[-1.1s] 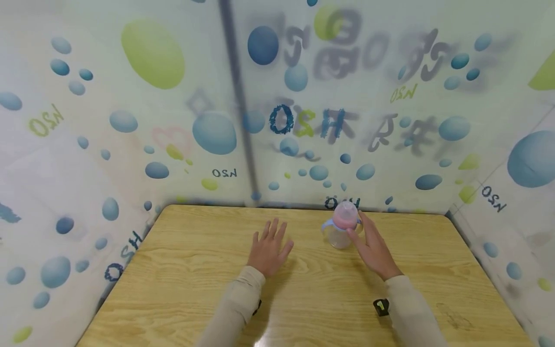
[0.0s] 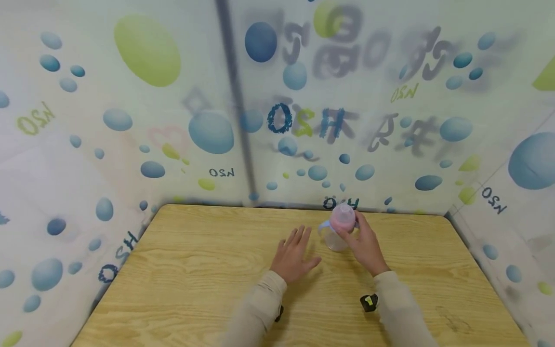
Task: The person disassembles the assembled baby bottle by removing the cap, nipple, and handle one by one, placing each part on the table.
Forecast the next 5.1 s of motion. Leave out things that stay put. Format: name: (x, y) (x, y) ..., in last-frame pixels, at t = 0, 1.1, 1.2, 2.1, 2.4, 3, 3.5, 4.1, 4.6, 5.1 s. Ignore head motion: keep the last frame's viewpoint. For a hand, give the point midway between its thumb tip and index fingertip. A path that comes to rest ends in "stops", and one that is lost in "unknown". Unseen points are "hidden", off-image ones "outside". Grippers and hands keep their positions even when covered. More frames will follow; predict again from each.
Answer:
clear baby bottle with blue handles: (336, 237) (323, 255) (323, 255) (320, 256) (320, 257) (318, 257) (316, 259) (311, 260) stops
clear dome bottle cap: (343, 214) (331, 232) (330, 233) (330, 236) (331, 236) (333, 239) (337, 242) (332, 244) stops
nipple with pink screw ring: (343, 222) (330, 240) (329, 240) (328, 244) (329, 244) (330, 245) (332, 247) (326, 249) stops
left hand: (310, 241) (316, 249) (316, 250) (320, 252) (321, 253) (322, 254) (320, 256) (314, 256) stops
right hand: (339, 218) (327, 236) (326, 237) (325, 241) (326, 242) (327, 243) (330, 245) (324, 247) stops

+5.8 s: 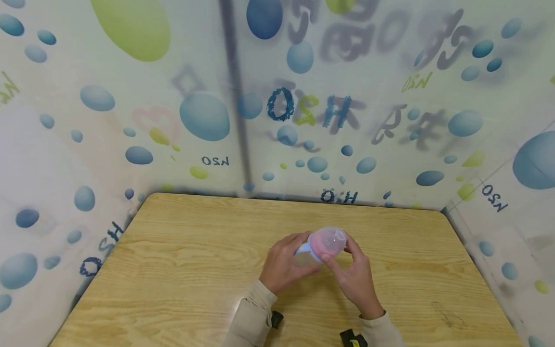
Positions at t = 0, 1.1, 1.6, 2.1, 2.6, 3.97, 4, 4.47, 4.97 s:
clear baby bottle with blue handles: (309, 254) (308, 254) (306, 253) (303, 252) (300, 250) stops
clear dome bottle cap: (332, 240) (334, 238) (339, 238) (353, 235) (357, 235) (343, 250) (343, 250) (339, 257) (337, 260)
nipple with pink screw ring: (326, 244) (325, 245) (321, 245) (318, 243) (315, 240) (314, 238) stops
left hand: (312, 251) (310, 251) (310, 251) (305, 250) (303, 248) stops
right hand: (324, 243) (325, 244) (330, 243) (346, 239) (349, 238) (337, 250) (337, 251) (335, 256) (332, 260)

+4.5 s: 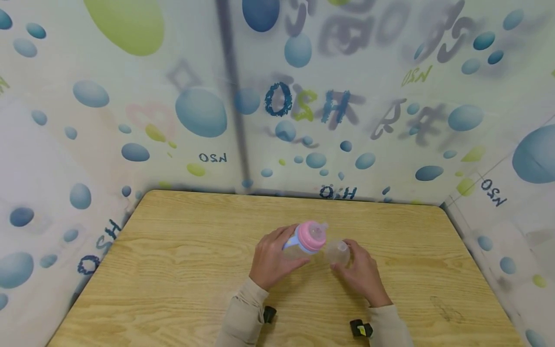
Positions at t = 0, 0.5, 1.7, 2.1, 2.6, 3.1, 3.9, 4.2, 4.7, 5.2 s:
clear baby bottle with blue handles: (297, 246) (295, 245) (296, 246) (296, 247) (300, 251) (304, 252) stops
nipple with pink screw ring: (312, 235) (310, 234) (311, 234) (312, 234) (316, 239) (320, 241) stops
left hand: (300, 244) (298, 243) (298, 243) (300, 244) (304, 248) (307, 250) stops
right hand: (334, 252) (331, 256) (331, 258) (335, 241) (325, 238) (320, 243) stops

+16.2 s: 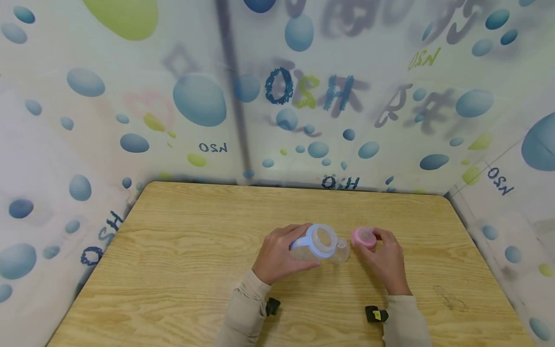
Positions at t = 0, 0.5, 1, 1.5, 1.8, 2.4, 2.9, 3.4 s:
nipple with pink screw ring: (364, 238) (365, 242) (366, 245) (366, 247) (366, 247) (368, 249) (368, 249) hidden
right hand: (360, 237) (362, 240) (362, 243) (362, 246) (361, 245) (367, 232) (348, 232) (332, 236)

